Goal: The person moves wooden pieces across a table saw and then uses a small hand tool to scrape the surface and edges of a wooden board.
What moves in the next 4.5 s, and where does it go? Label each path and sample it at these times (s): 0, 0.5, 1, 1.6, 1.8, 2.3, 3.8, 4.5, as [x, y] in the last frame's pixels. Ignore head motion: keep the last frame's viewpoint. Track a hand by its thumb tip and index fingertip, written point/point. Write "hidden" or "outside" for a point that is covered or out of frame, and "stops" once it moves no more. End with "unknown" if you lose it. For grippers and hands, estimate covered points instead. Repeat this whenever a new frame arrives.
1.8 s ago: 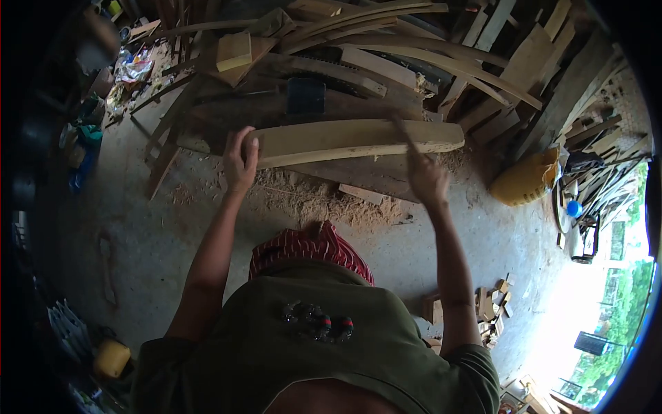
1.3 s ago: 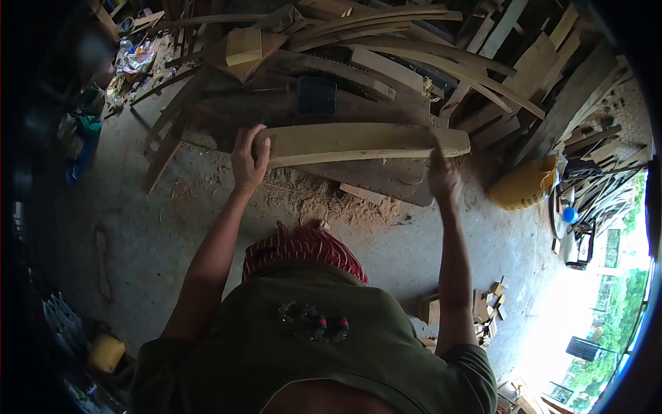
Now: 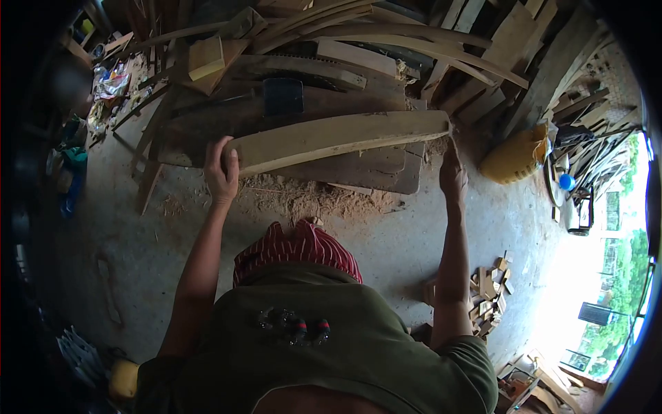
thick curved wooden board: [339, 136] [340, 135] [341, 134] [342, 134] [338, 135] [332, 135] [319, 138] [317, 140]
small scraper knife with pale handle: [452, 144] [427, 135] [439, 137] [454, 131] [459, 142] [387, 138] [242, 158] [289, 122]
left hand: [233, 149]/[230, 137] [233, 149]/[229, 138] [233, 148]/[230, 138] [232, 146]/[230, 134] [232, 149]/[229, 138] [232, 147]/[229, 137] [246, 174]/[227, 141] [246, 173]/[223, 139]
right hand: [447, 154]/[450, 138] [427, 152]/[429, 134] [434, 144]/[435, 124] [452, 146]/[456, 132] [455, 149]/[457, 140] [390, 155]/[386, 151] [250, 171]/[241, 146] [285, 126]/[286, 108]

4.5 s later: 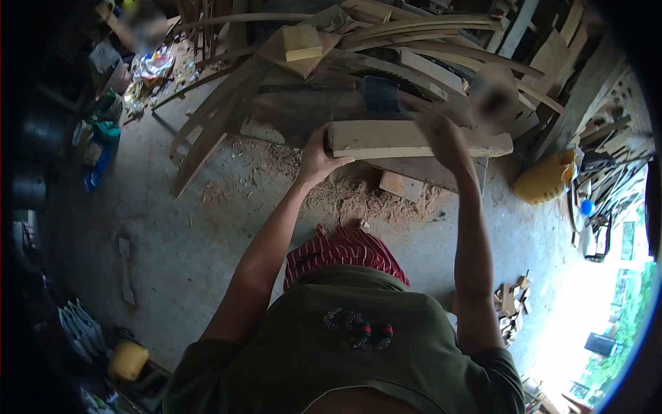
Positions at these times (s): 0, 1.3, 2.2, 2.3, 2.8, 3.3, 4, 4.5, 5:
small scraper knife with pale handle: [416, 117] [408, 147] [411, 153] [411, 154] [410, 153] [422, 149] [416, 140] stops
left hand: [351, 158]/[331, 121] [456, 369]/[416, 266] [580, 283]/[552, 246] [583, 281]/[555, 245] [577, 279]/[553, 239] [447, 309]/[468, 290] [478, 267]/[466, 254] [489, 287]/[488, 257] [495, 289]/[494, 252]
right hand: [415, 120]/[411, 104] [401, 175]/[403, 156] [417, 167]/[412, 147] [416, 167]/[411, 152] [398, 159]/[394, 135] [424, 163]/[426, 149] [422, 161]/[424, 141] stops

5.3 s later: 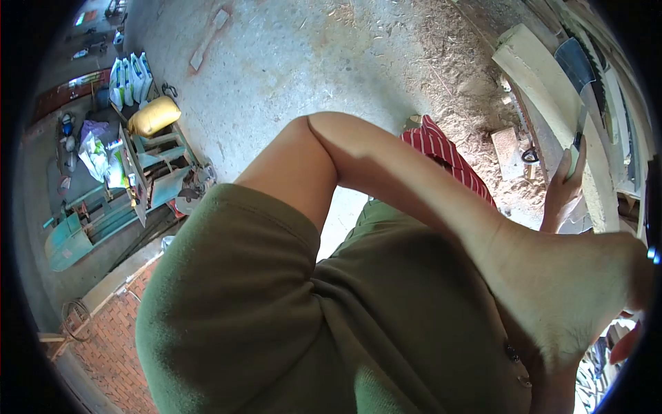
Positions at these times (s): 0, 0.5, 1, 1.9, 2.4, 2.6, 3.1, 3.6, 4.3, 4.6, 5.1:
thick curved wooden board: [575, 120] [575, 120] [575, 120] [575, 120] [575, 120] [575, 120] [575, 120] [575, 120] [588, 147] stops
small scraper knife with pale handle: [577, 139] [578, 138] [578, 139] [569, 117] [594, 170] [547, 84] [556, 79] [594, 138] [562, 128] [585, 188] [569, 148]
left hand: [540, 376]/[578, 331] [531, 382]/[579, 335] [522, 394]/[582, 350] [472, 78]/[476, 69] [470, 64]/[478, 52] [481, 60]/[481, 29] [495, 59]/[494, 18] [493, 70]/[488, 20] [513, 69]/[518, 17] [509, 67]/[516, 15] [508, 66]/[515, 19]
right hand: [569, 151]/[583, 136] [569, 151]/[584, 136] [568, 150]/[584, 136] [556, 132]/[582, 122] [579, 161]/[597, 158] [537, 105]/[561, 92] [570, 100]/[574, 87] [589, 143]/[600, 133] [546, 149]/[551, 147] [569, 183]/[575, 184] [564, 171]/[581, 168]

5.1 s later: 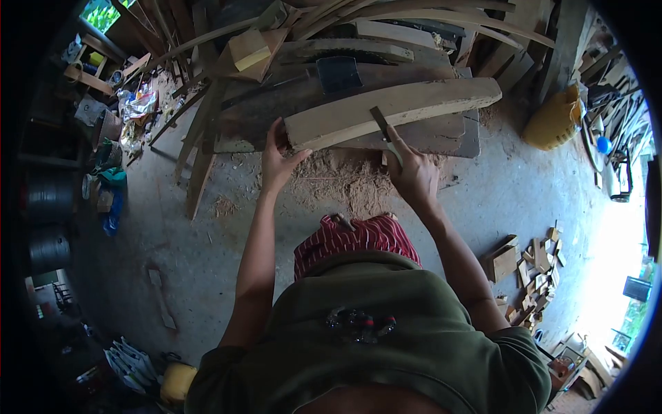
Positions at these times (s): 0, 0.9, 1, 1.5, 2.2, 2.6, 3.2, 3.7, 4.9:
thick curved wooden board: [394, 107] [394, 105] [393, 107] [394, 105] [402, 112] [402, 101] [398, 92] stops
small scraper knife with pale handle: [385, 132] [372, 129] [332, 145] [321, 142] [429, 126] [499, 107] [486, 74] [476, 81] [459, 70]
left hand: [309, 150]/[280, 118] [310, 150]/[285, 121] [310, 150]/[284, 122] [309, 151]/[287, 123] [318, 167]/[298, 150] [305, 157]/[304, 175] [293, 141]/[296, 155] [292, 144]/[294, 154] [293, 143]/[288, 158]
right hand: [400, 146]/[405, 124] [366, 151]/[371, 130] [343, 166]/[346, 146] [338, 155]/[337, 126] [430, 151]/[440, 125] [489, 117]/[498, 114] [480, 88]/[487, 74] [473, 94]/[474, 87] [472, 79]/[468, 78]

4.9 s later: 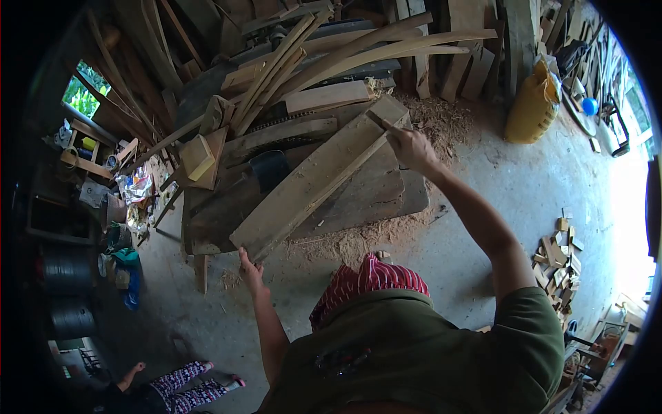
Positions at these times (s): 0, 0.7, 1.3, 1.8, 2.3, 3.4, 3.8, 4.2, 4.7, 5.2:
small scraper knife with pale handle: [382, 123] [397, 95] [373, 112] [370, 104] [356, 113] [402, 122] [402, 122] [398, 121] [361, 152] [327, 172]
right hand: [398, 128]/[396, 127] [400, 97]/[398, 95] [380, 115]/[377, 108] [376, 112]/[366, 110] [358, 117]/[358, 117] [399, 138]/[394, 127] [402, 139]/[399, 128] [398, 137]/[395, 124] [373, 159]/[368, 143] [350, 172]/[333, 155]

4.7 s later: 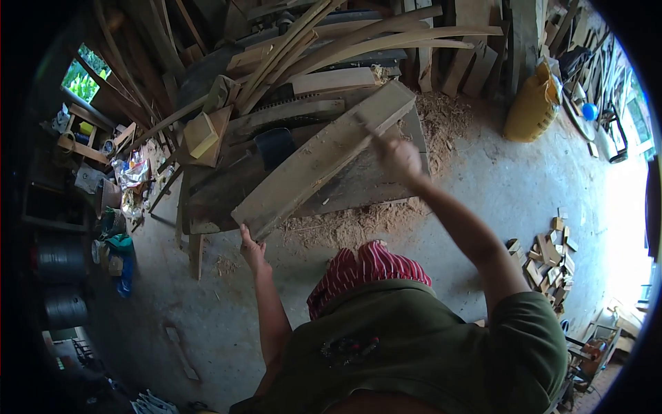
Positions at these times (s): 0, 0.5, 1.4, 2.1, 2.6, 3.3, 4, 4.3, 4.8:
small scraper knife with pale handle: [369, 131] [335, 149] [369, 121] [336, 132] [334, 126] [347, 119] [318, 162] [309, 183] [346, 156]
right hand: [381, 139]/[376, 123] [358, 150]/[342, 132] [373, 138]/[367, 125] [345, 134]/[338, 125] [332, 142]/[326, 129] [349, 135]/[349, 127] [328, 174]/[325, 162] [333, 188]/[332, 172] [355, 176]/[351, 157]

